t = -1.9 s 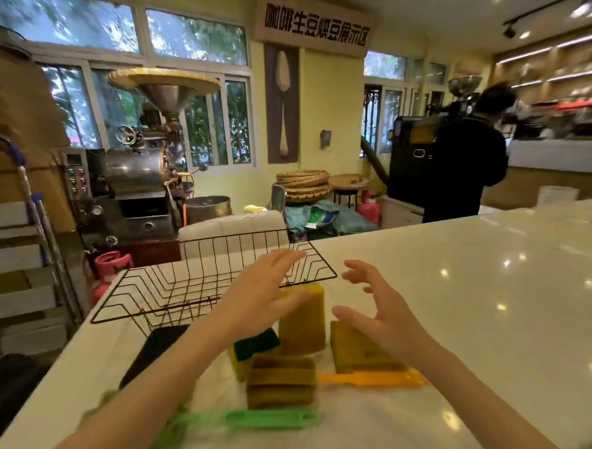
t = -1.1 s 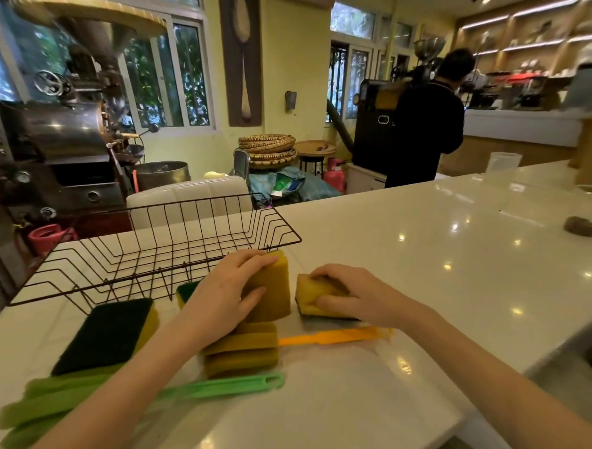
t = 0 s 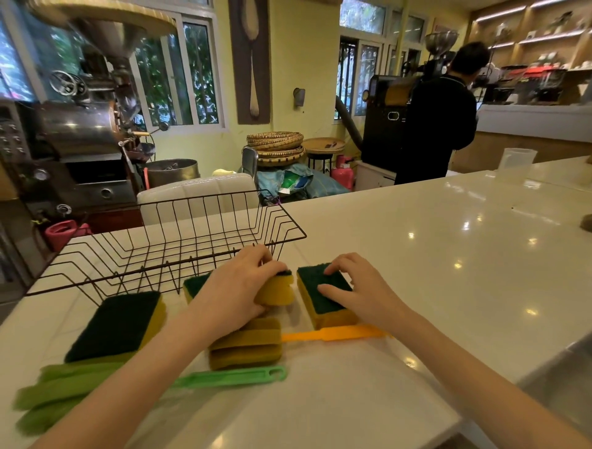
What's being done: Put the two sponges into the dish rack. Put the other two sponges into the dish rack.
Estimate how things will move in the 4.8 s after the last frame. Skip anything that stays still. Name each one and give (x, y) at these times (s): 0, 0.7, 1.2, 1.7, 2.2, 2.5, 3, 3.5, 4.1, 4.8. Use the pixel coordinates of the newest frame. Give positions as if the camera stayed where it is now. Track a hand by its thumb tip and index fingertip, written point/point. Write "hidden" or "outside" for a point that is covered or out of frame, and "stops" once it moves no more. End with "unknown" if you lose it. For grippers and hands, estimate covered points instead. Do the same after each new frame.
yellow sponge with green scouring pad: (272, 288) (287, 295) (285, 285) (235, 194) (205, 222) (208, 236) (210, 235) (210, 236) (201, 234) (201, 234)
yellow sponge with green scouring pad: (326, 296) (328, 297) (334, 289) (302, 195) (244, 206) (242, 224) (240, 226) (241, 229) (236, 226) (236, 226)
yellow sponge with green scouring pad: (196, 289) (196, 289) (196, 289) (196, 289) (196, 289) (196, 289) (196, 289) (196, 289) (196, 289) (214, 305)
left hand: (280, 302)/(293, 259) (297, 304)/(295, 283) (299, 294)/(291, 267) (245, 198)/(241, 179) (210, 229)/(213, 208) (212, 242)/(215, 222) (215, 241)/(217, 221) (217, 243)/(217, 224) (184, 247)/(188, 191) (144, 349)/(160, 301)
right hand: (318, 282)/(321, 268) (324, 310)/(311, 285) (335, 301)/(316, 274) (305, 212)/(287, 186) (248, 218)/(232, 197) (245, 232)/(229, 216) (242, 236)/(226, 219) (244, 242)/(226, 223) (189, 261)/(186, 202) (196, 312)/(206, 289)

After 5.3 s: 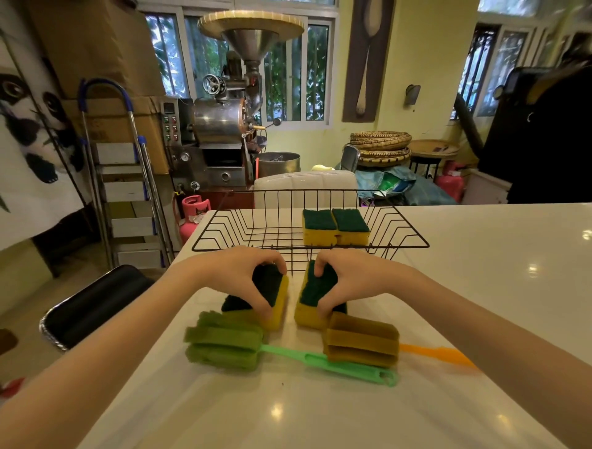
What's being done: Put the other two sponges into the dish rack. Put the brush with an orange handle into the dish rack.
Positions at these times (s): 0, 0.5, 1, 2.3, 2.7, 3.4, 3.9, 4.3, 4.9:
yellow sponge with green scouring pad: (320, 295) (325, 255) (314, 194) (286, 222) (289, 226) stops
yellow sponge with dark green scouring pad: (257, 296) (256, 259) (263, 197) (253, 229) (254, 228) (257, 224) (269, 219) stops
sponge brush with orange handle: (401, 348) (401, 348) (401, 348) (401, 348) (401, 348) (401, 348) (401, 348) (401, 348) (393, 296)
left hand: (276, 313)/(290, 272) (267, 260)/(288, 217) (271, 201)/(278, 161) (268, 235)/(271, 210) (269, 236)/(272, 211) (295, 225)/(297, 209) (379, 263)/(387, 202) (395, 326)/(418, 268) (379, 297)/(391, 273)
right hand: (313, 309)/(310, 273) (331, 259)/(318, 236) (319, 192)/(310, 177) (284, 229)/(279, 207) (283, 234)/(279, 213) (297, 231)/(287, 206) (366, 245)/(363, 194) (439, 336)/(421, 286) (446, 312)/(432, 308)

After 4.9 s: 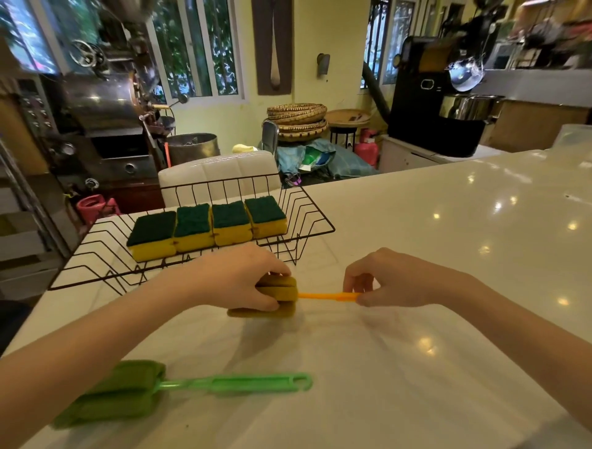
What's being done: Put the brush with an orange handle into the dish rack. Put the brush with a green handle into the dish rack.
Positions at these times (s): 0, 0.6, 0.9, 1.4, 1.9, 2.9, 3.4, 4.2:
sponge brush with orange handle: (302, 296) (242, 217) (210, 230) (191, 254) stops
sponge brush with green handle: (174, 385) (174, 385) (174, 385) (174, 385) (174, 385) (174, 385) (186, 362) (191, 230)
left hand: (288, 300)/(301, 268) (219, 219)/(234, 191) (187, 232)/(194, 209) (168, 253)/(176, 235) (170, 257)/(175, 238) (133, 412)/(166, 332) (149, 381)/(170, 333) (139, 203)/(147, 159)
right hand: (354, 298)/(342, 296) (285, 216)/(277, 212) (247, 223)/(240, 218) (227, 240)/(218, 248) (226, 246)/(216, 249) (192, 397)/(170, 352) (214, 373)/(199, 364) (219, 251)/(204, 246)

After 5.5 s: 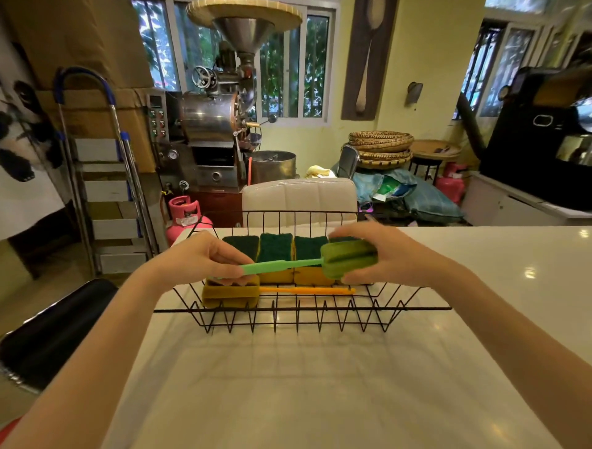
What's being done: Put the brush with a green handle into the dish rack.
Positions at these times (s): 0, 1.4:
sponge brush with green handle: (307, 263) (315, 308)
left hand: (246, 273)/(261, 265) (282, 281)/(286, 300)
right hand: (340, 275)/(323, 233) (349, 273)/(343, 261)

